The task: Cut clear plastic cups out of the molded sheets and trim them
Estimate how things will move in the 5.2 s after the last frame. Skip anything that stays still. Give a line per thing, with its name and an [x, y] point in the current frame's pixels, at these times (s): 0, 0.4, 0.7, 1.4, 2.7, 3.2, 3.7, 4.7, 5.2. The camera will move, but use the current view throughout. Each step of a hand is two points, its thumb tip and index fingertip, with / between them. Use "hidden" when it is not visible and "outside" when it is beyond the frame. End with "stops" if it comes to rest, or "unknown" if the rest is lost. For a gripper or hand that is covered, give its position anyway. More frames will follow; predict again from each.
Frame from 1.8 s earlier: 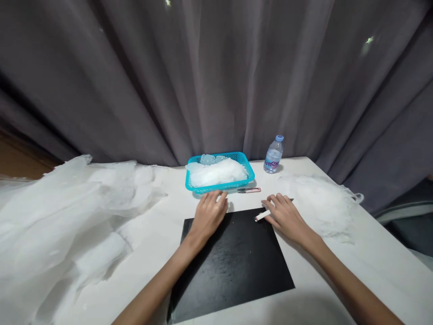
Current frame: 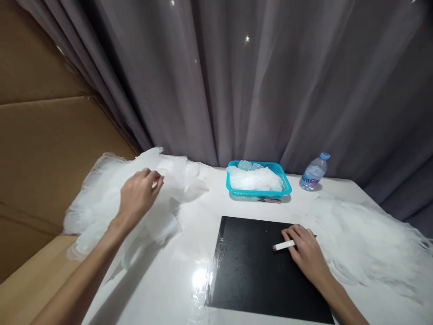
white-handled craft knife: [288, 244] [285, 246] [284, 246] hidden [291, 270] [307, 275] [283, 245] [264, 226] [260, 230]
clear molded plastic cup sheet: [169, 179] [174, 169] [174, 170] [232, 239] [246, 256] [248, 259] [248, 262] [248, 256] [251, 257]
left hand: [162, 176]/[161, 181] [158, 134]/[153, 133] [155, 124]/[150, 127] [292, 251]/[288, 251] [221, 199]/[211, 193] unknown
right hand: [287, 234]/[283, 235] [283, 235]/[280, 235] [281, 236]/[278, 234] [284, 253]/[273, 235] [285, 251]/[270, 241] [290, 258]/[285, 269] [270, 233]/[267, 226] [251, 213]/[250, 214] [254, 214]/[256, 218]

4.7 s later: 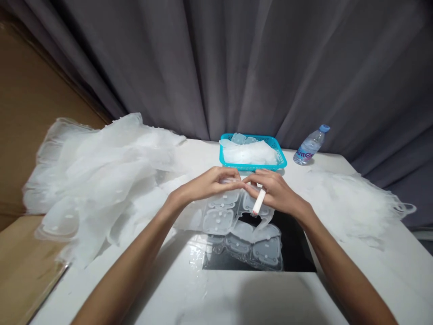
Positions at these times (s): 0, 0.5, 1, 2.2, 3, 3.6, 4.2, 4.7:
white-handled craft knife: [260, 199] [254, 203] [252, 205] [274, 196] stops
pink-handled snips: [264, 173] [264, 173] [264, 173] [266, 174] [253, 186] [252, 189] [253, 189] [245, 195]
clear molded plastic cup sheet: [242, 227] [244, 228] [246, 229] [246, 222] [249, 223] [253, 223] stops
left hand: [244, 184]/[240, 191] [246, 189]/[239, 193] [242, 190]/[234, 192] [246, 186]/[240, 196] [233, 199]/[232, 195] [239, 196]/[243, 196] [241, 189]/[240, 194] [244, 191]/[240, 198]
right hand: [245, 187]/[243, 188] [247, 188]/[249, 192] [243, 191]/[246, 196] [269, 177]/[267, 177] [252, 192]/[246, 187] [251, 197]/[249, 197] [249, 196]/[244, 195] [245, 203]/[243, 204]

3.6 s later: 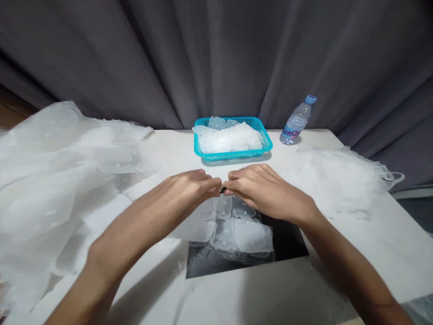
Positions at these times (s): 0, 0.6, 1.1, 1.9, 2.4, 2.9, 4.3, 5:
pink-handled snips: [226, 190] [225, 191] [217, 199] [214, 203] [215, 180] [221, 189] [216, 195] [221, 176]
clear molded plastic cup sheet: [233, 227] [234, 231] [232, 233] [229, 239] [223, 240] [225, 233] [229, 233] [230, 226]
left hand: [213, 198]/[219, 196] [212, 191]/[213, 196] [218, 192]/[215, 200] [213, 191]/[210, 195] [203, 180]/[198, 188] [192, 161]/[188, 167] [210, 194]/[203, 198] [207, 170]/[208, 182]
right hand: [230, 195]/[229, 196] [226, 197]/[221, 195] [222, 205]/[221, 206] [221, 207]/[220, 210] [213, 205]/[209, 187] [225, 190]/[223, 195] [214, 196]/[220, 197] [223, 181]/[217, 173]

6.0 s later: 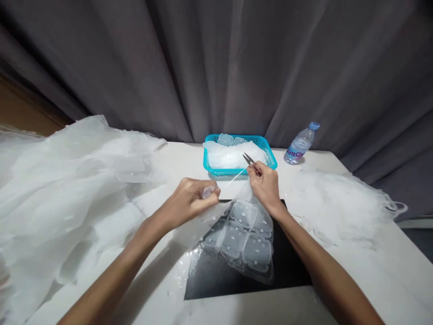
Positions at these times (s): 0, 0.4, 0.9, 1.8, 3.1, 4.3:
pink-handled snips: [252, 163] [252, 176] [256, 191] [261, 203] [241, 197] [256, 204]
clear molded plastic cup sheet: [244, 233] [249, 231] [250, 236] [246, 224] [243, 232] [245, 231]
left hand: [216, 197]/[206, 210] [222, 181]/[214, 192] [228, 227]/[230, 210] [214, 209]/[215, 194] [233, 202]/[231, 203] [241, 225]/[237, 224]
right hand: [253, 166]/[252, 175] [251, 179]/[245, 180] [256, 192]/[246, 192] [263, 210]/[255, 198] [237, 202]/[240, 202] [255, 208]/[243, 205]

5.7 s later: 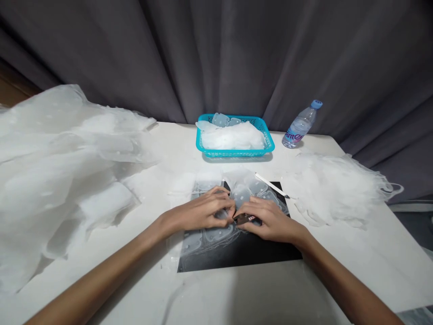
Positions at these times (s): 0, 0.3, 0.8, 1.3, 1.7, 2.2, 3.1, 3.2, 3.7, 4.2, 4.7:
pink-handled snips: [245, 218] [243, 226] [248, 217] [244, 216] [243, 220] [244, 208] [240, 231] [236, 233] [288, 202] [273, 199] [277, 162]
clear molded plastic cup sheet: [247, 199] [250, 199] [248, 192] [245, 189] [248, 190] [249, 187] [249, 194] [247, 196] [255, 201] [252, 201] [256, 207]
clear molded plastic sheet section: hidden hidden [193, 225] [193, 205] [193, 203] [190, 206] [98, 193] [98, 195] [105, 197] stops
left hand: [231, 223]/[231, 222] [235, 227]/[236, 225] [206, 233]/[209, 236] [229, 231]/[229, 221] [233, 219]/[226, 226] [206, 231]/[196, 231] [156, 162]/[166, 164] [186, 170]/[195, 160] [243, 210]/[263, 182] [248, 217]/[260, 189] [247, 228]/[253, 189]
right hand: [242, 223]/[236, 220] [243, 223]/[239, 226] [252, 216]/[247, 225] [247, 215]/[239, 218] [245, 215]/[240, 218] [248, 211]/[238, 213] [229, 229]/[227, 229] [227, 227]/[221, 226] [246, 203]/[245, 206] [248, 195]/[247, 207] [274, 163]/[273, 156]

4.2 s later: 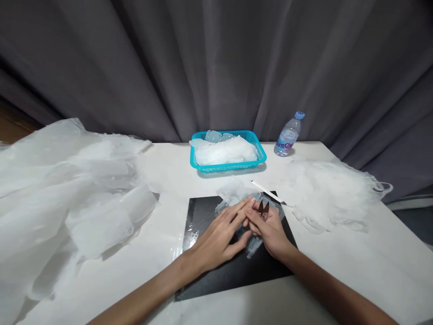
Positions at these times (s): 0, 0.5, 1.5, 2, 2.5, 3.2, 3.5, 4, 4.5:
pink-handled snips: [263, 212] [271, 174] [274, 180] [291, 194] stops
clear molded plastic cup sheet: [249, 215] [253, 221] [253, 220] [247, 217] [239, 232] [234, 252] [227, 243] [238, 239] [260, 235]
left hand: [247, 232]/[255, 201] [247, 243]/[248, 202] [236, 218]/[234, 234] [232, 202]/[224, 201] [221, 199]/[212, 208] [234, 214]/[226, 189] [224, 208]/[231, 188] [238, 218]/[233, 199] [248, 257]/[248, 225]
right hand: [245, 209]/[245, 221] [269, 173]/[268, 166] [269, 175]/[269, 173] [250, 195]/[252, 187] [247, 215]/[247, 202] [222, 280]/[205, 250] [250, 219]/[246, 215] [263, 194]/[268, 183] [274, 190]/[266, 181]

